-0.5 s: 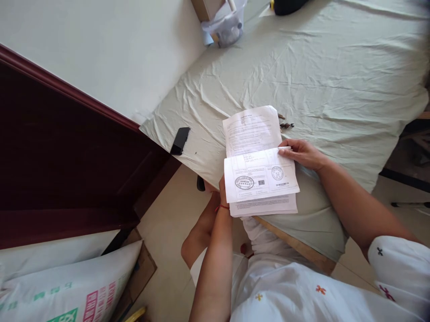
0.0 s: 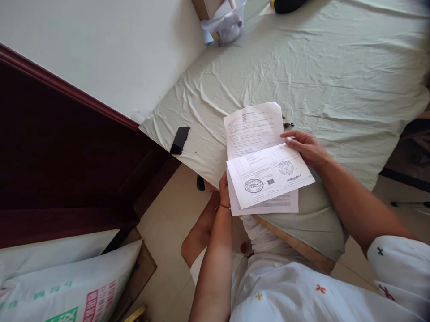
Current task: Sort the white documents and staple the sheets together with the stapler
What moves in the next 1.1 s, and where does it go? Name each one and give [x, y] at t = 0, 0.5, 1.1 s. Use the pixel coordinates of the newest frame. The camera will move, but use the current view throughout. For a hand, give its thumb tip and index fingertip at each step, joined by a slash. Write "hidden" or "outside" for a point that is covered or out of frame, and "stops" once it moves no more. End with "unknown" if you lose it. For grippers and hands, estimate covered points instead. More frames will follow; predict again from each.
right hand: [283, 141]/[281, 138] [310, 121]/[294, 120] [316, 122]/[296, 120]

